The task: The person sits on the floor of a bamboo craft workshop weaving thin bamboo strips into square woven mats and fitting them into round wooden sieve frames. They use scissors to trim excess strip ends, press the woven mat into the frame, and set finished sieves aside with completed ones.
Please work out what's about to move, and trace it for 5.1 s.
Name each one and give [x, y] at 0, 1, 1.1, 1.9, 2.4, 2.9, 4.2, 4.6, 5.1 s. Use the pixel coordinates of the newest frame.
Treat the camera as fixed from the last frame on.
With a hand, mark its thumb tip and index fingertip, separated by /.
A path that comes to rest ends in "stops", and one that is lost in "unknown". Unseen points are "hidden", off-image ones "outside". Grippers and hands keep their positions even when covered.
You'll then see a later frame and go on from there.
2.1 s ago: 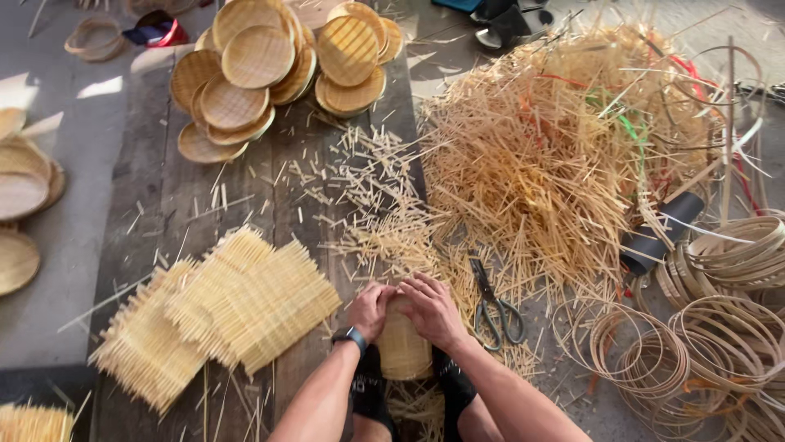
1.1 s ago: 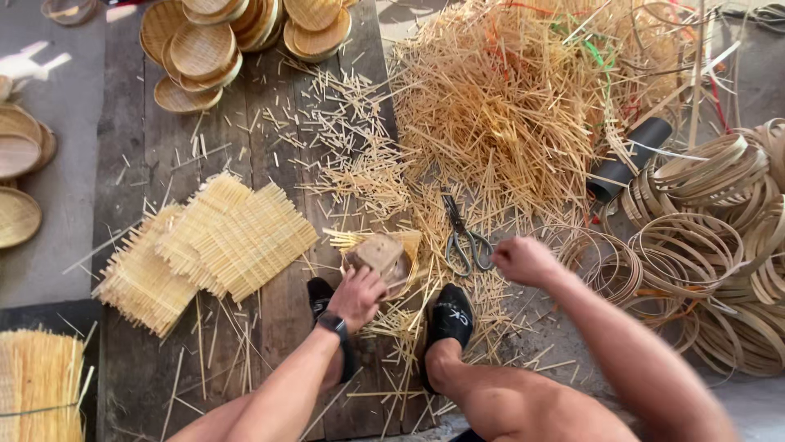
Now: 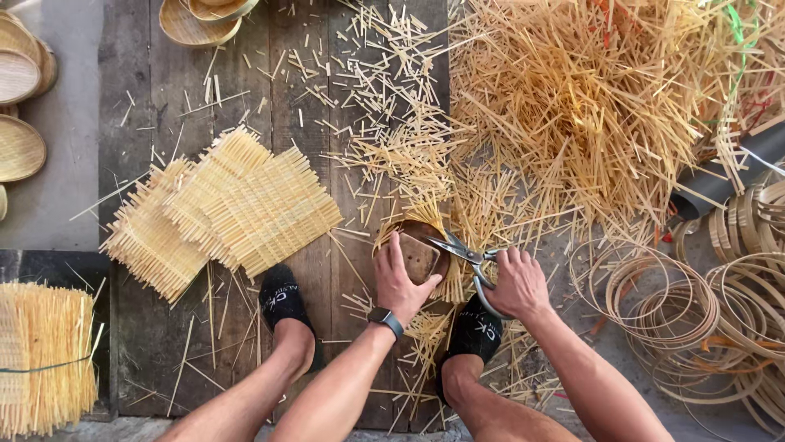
large metal scissors: [476, 262] [478, 249] [473, 249] [466, 244] [472, 247] [475, 246] [476, 248] [477, 253] [487, 248]
left hand: [439, 279]/[392, 230] [418, 286]/[408, 223] [416, 287]/[412, 222] [428, 280]/[407, 229] [414, 287]/[426, 240] [428, 285]/[429, 247] [424, 278]/[407, 227] [419, 279]/[413, 228] [408, 285]/[425, 239]
right hand: [482, 281]/[505, 259] [487, 267]/[509, 245] [488, 265]/[506, 249] [485, 259]/[498, 241] [497, 253]/[505, 241] [499, 253]/[507, 247] [487, 261]/[505, 246] [486, 266]/[507, 256] [499, 260]/[515, 252]

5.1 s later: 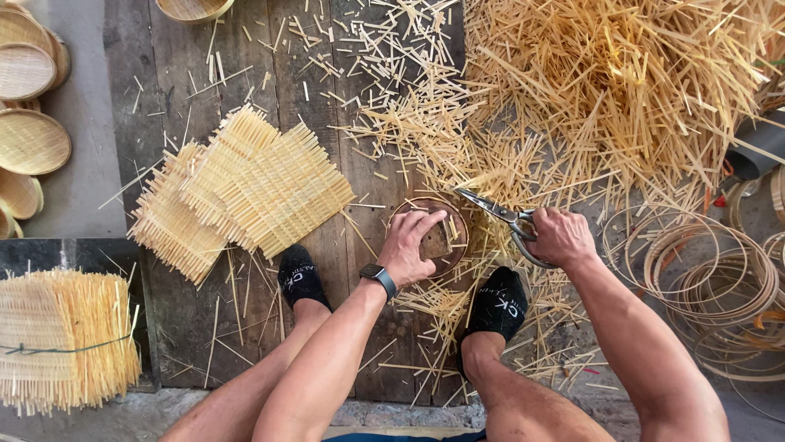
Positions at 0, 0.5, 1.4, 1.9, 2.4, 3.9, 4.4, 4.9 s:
large metal scissors: [510, 220] [529, 205] [549, 206] stops
round wooden mold with block handle: [432, 236] [437, 240] [442, 263] [439, 252] [436, 241] [496, 239] [455, 245] [433, 237]
round woven bamboo tray: [430, 236] [436, 240] [442, 258] [440, 255] [436, 244] [390, 100] outside outside
left hand: [426, 261]/[442, 213] [434, 267]/[443, 220] [433, 234]/[425, 221] [409, 252]/[411, 250] [419, 267]/[424, 259] [344, 122]/[358, 122] [424, 225]/[432, 223] [303, 204]/[290, 182]
right hand: [524, 232]/[541, 222] [534, 224]/[559, 223] [467, 238]/[472, 234] [472, 249]/[467, 254] [469, 253]/[464, 261] [516, 246]/[512, 219] [489, 231]/[473, 212] [463, 239]/[453, 242]

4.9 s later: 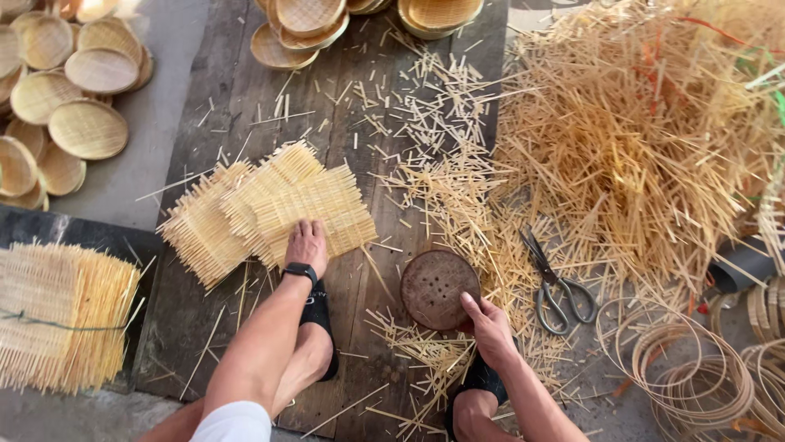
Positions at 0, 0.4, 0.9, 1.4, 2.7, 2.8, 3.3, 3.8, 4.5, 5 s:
woven bamboo mat: [315, 217] [368, 201] [440, 289] [429, 288] [440, 292] stops
thin bamboo hoop: hidden hidden hidden hidden [499, 398] [501, 396] [461, 309] [447, 335] [440, 296] [444, 289]
left hand: [323, 236]/[317, 214] [359, 253]/[365, 236] [404, 282]/[392, 262] [394, 285]/[388, 271] [457, 259]/[456, 322] [444, 261]/[453, 321] [398, 242]/[415, 254] [431, 258]/[421, 278] [389, 224]/[385, 245] [401, 243]/[407, 245]
right hand: [467, 297]/[457, 299] [509, 290]/[490, 287] [485, 302]/[488, 293] [521, 304]/[528, 301] [483, 336]/[480, 331] [472, 331]/[469, 328] [539, 271]/[508, 278] [490, 279]/[471, 293] [509, 283]/[492, 331] [495, 279]/[495, 273]

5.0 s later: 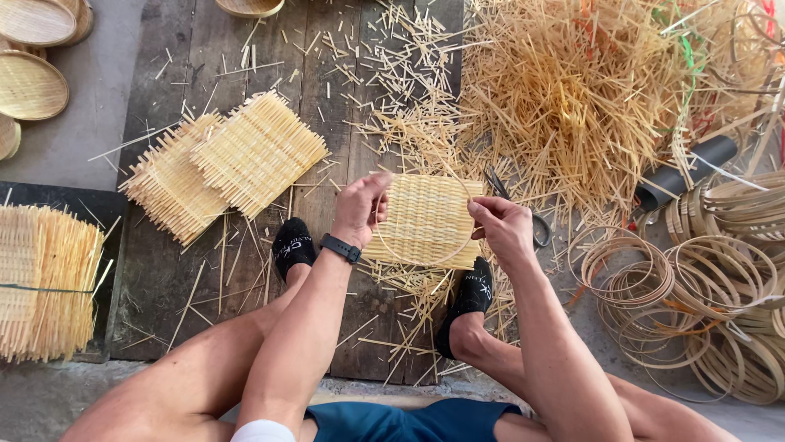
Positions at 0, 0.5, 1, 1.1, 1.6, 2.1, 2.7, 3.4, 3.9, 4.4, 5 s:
large metal scissors: [513, 206] [513, 206] [513, 206] [513, 206] [513, 206] [513, 206] [513, 206] [513, 206] [511, 219] [507, 244] [480, 241]
woven bamboo mat: [424, 221] [424, 221] [424, 221] [424, 221] [424, 221] [428, 208] [431, 210] [428, 212] [414, 216] [426, 203] [424, 199]
left hand: [384, 178]/[388, 183] [387, 218]/[381, 217] [382, 217]/[377, 211] [383, 217]/[378, 212] [386, 218]/[380, 211] [417, 191]/[422, 181] [421, 192]/[423, 188] [428, 208]/[420, 188] [402, 252]/[391, 227] [429, 237]/[423, 188] [437, 242]/[417, 192]
right hand: [471, 203]/[470, 201] [458, 221]/[463, 215] [454, 221]/[459, 216] [456, 222]/[461, 217] [456, 221]/[462, 214] [402, 268]/[412, 211] [429, 226]/[425, 204] [521, 200]/[523, 199] [510, 247]/[528, 227] [494, 258]/[500, 262] [474, 249]/[499, 249]

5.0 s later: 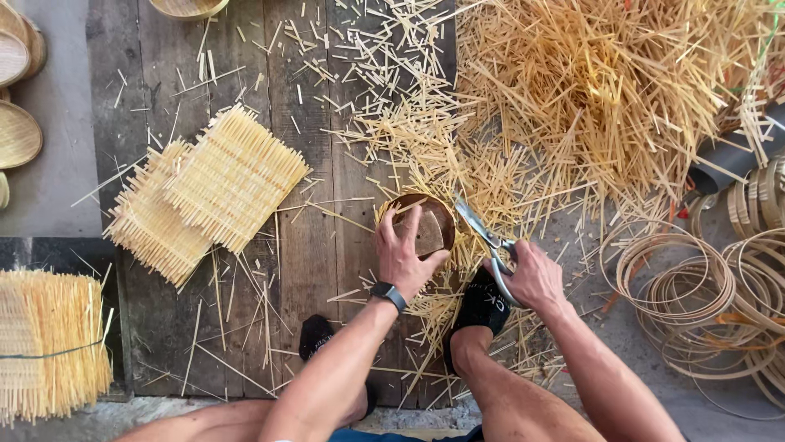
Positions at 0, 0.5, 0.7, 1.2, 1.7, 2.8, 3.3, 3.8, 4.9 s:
large metal scissors: [493, 246] [486, 227] [487, 226] [483, 222] [481, 218] [485, 224] [479, 220] [507, 216] [492, 224]
left hand: [442, 256]/[413, 205] [439, 256]/[433, 214] [428, 262]/[436, 223] [437, 256]/[411, 198] [430, 259]/[427, 203] [409, 260]/[429, 215] [439, 255]/[403, 201] [436, 254]/[402, 200] [429, 269]/[440, 209]
right hand: [486, 260]/[516, 256] [495, 239]/[517, 228] [503, 229]/[516, 221] [500, 231]/[513, 217] [493, 233]/[510, 215] [504, 230]/[515, 220] [488, 239]/[511, 215] [511, 234]/[531, 235] [501, 237]/[523, 220]

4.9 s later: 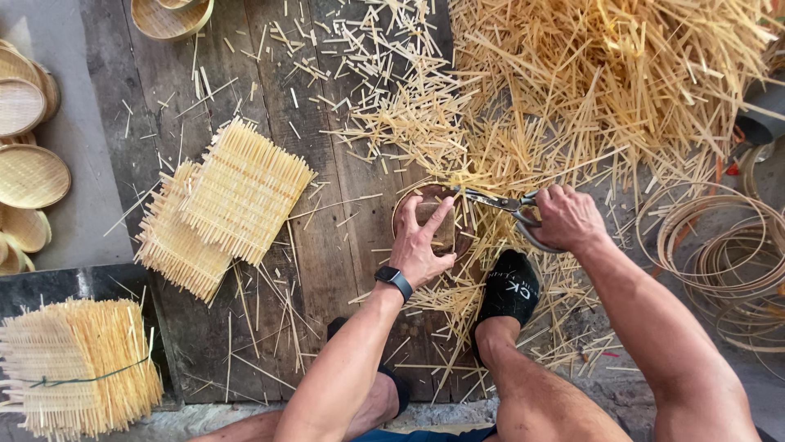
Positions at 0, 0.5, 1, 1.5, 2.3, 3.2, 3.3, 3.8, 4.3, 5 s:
large metal scissors: [512, 206] [520, 190] [497, 221] [560, 194] stops
round wooden mold with block handle: [434, 225] [437, 226] [433, 224] [435, 235] [442, 237] [440, 217] [451, 230] [462, 239] [490, 238] [433, 225]
woven bamboo mat: [434, 222] [436, 224] [434, 223] [436, 231] [441, 235] [433, 211] [440, 219] [426, 220] outside hidden
thin bamboo hoop: hidden hidden hidden [436, 231] [441, 235] [433, 211] [440, 219] [426, 220] outside hidden
left hand: [449, 260]/[452, 198] [445, 265]/[452, 209] [463, 235]/[412, 203] [430, 183]/[424, 187] [409, 229]/[402, 220] [413, 237]/[412, 227] [427, 243]/[415, 232] [401, 196]/[406, 216] [323, 50]/[356, 65] [363, 209]/[343, 196]
right hand: [523, 218]/[546, 197] [532, 211]/[556, 198] [504, 238]/[531, 232] [494, 231]/[501, 216] [474, 242]/[475, 243] [484, 233]/[478, 228] [488, 227]/[479, 215] [474, 257]/[471, 220] [510, 252]/[498, 221] [463, 232]/[455, 232]

